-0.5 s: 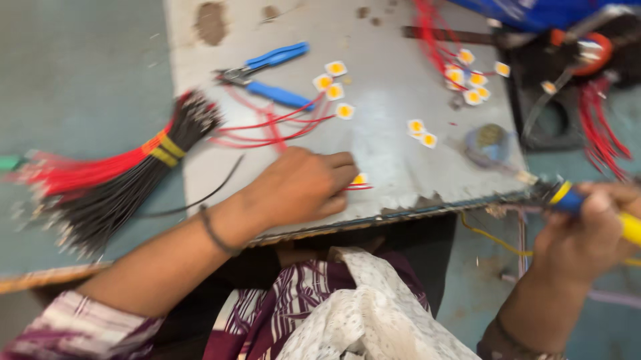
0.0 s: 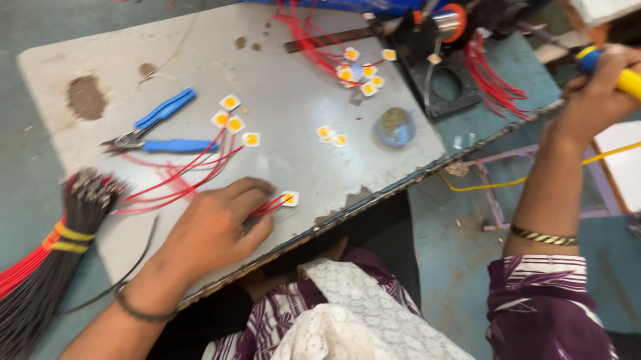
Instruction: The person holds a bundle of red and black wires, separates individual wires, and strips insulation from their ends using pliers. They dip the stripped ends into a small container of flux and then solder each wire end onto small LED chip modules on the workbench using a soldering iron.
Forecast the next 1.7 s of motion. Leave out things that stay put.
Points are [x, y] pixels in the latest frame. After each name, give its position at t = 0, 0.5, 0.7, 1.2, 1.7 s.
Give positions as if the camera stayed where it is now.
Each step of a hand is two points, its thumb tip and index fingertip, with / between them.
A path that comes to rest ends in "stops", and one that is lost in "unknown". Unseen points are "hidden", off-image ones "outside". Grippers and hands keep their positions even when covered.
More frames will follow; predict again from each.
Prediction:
small bunch of red wires: [262, 209] [284, 170] [295, 167] [150, 84] [149, 103]
left hand: [268, 218]/[266, 207] [278, 188]/[268, 184] [280, 181]/[275, 177] [168, 89]/[147, 90] [161, 99]/[150, 109]
right hand: [619, 38]/[603, 46] [483, 65]/[477, 70] [396, 95]/[393, 91] unknown

